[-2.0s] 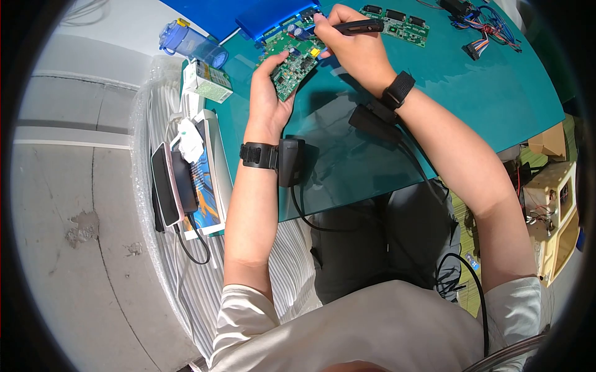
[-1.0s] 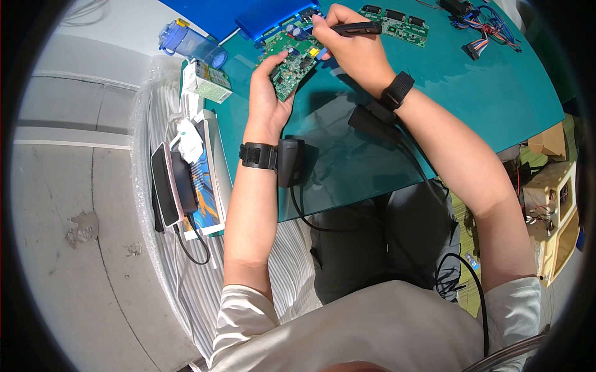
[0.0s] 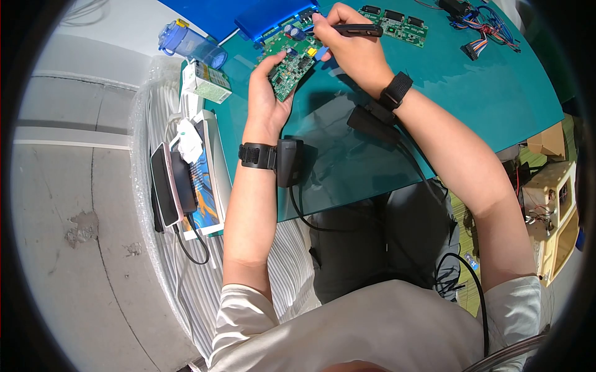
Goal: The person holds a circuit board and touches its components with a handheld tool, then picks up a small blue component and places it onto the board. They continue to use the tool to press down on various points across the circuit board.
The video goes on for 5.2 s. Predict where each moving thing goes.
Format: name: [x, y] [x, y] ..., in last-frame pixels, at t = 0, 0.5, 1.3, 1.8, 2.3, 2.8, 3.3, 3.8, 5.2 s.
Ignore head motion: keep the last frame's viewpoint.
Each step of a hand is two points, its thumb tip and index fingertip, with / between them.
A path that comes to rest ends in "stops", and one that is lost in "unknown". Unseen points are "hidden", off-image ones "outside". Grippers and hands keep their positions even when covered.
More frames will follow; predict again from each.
right hand: [313, 20]/[326, 35] [312, 19]/[320, 30] [320, 14]/[327, 31] [322, 11]/[332, 29] [321, 12]/[331, 30] [321, 12]/[330, 29] [321, 13]/[330, 29] [321, 14]/[330, 30] [321, 18]/[330, 33]

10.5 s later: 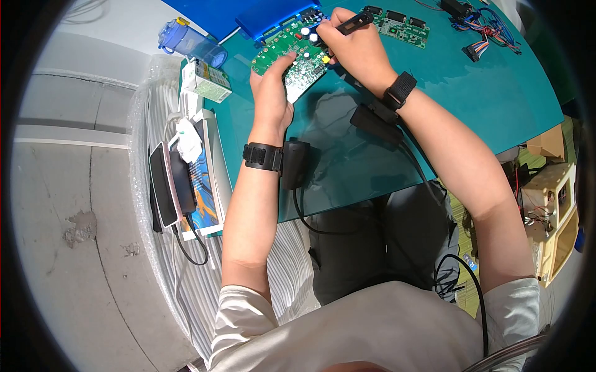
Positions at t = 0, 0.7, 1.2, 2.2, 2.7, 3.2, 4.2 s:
right hand: [319, 29]/[329, 39] [325, 23]/[333, 38] [324, 23]/[330, 38] [320, 26]/[326, 37] [320, 26]/[325, 37] [321, 25]/[325, 35] [348, 2]/[325, 28]

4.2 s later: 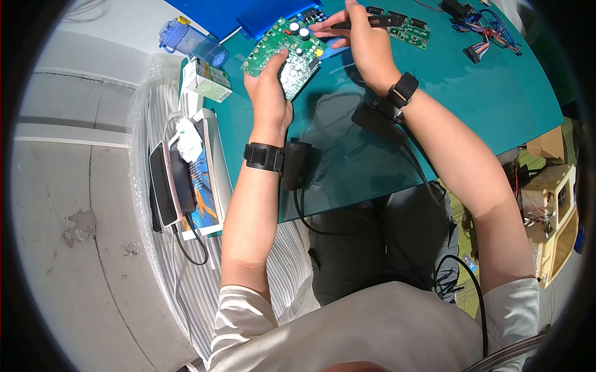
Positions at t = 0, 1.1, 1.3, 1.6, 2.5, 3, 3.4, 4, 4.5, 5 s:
green circuit board with capacitors and yellow connector: [284, 58] [284, 59] [284, 59] [284, 59] [284, 59] [282, 59] [277, 59] [275, 59] [272, 60] [278, 59]
black digital tweezers tool: [359, 23] [342, 34] [342, 34] [341, 34] [349, 31] [342, 35] [342, 35] [341, 34] [343, 34] [338, 37]
left hand: [282, 51]/[278, 44] [278, 53]/[281, 47] [277, 52]/[281, 48] [277, 52]/[280, 48] [275, 53]/[280, 48] [274, 53]/[278, 48] [270, 53]/[273, 46] [265, 54]/[269, 47] [262, 55]/[267, 48] [268, 54]/[273, 50]
right hand: [350, 2]/[326, 29] [311, 36]/[316, 35] [310, 39]/[316, 37] [309, 41]/[314, 38] [317, 28]/[325, 30] [311, 38]/[318, 39] [310, 41]/[317, 40] [309, 42]/[317, 41] [311, 39]/[319, 39] [309, 40]/[311, 40]

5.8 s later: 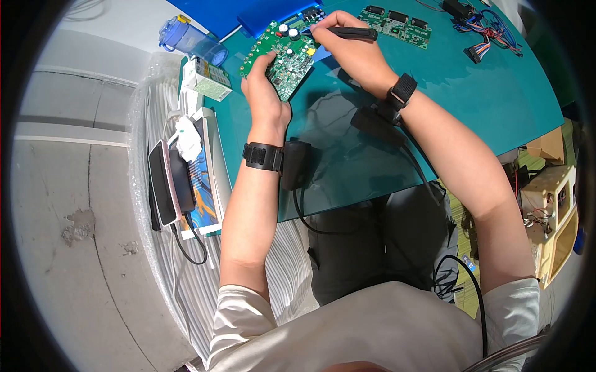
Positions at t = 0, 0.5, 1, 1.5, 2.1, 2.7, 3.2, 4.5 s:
black digital tweezers tool: [341, 33] [347, 29] [350, 25] [349, 35] [337, 44] [359, 34] [336, 39] [341, 40]
left hand: [269, 52]/[271, 50] [269, 54]/[275, 53] [265, 54]/[274, 52] [266, 49]/[274, 43] [266, 45]/[276, 33] [261, 47]/[280, 44] [257, 50]/[277, 47] [262, 50]/[278, 47]
right hand: [312, 33]/[313, 32] [315, 24]/[316, 28] [322, 12]/[315, 22] [320, 11]/[310, 22] [306, 30]/[301, 28] [330, 1]/[313, 1] [299, 43]/[302, 23] [307, 37]/[322, 22]

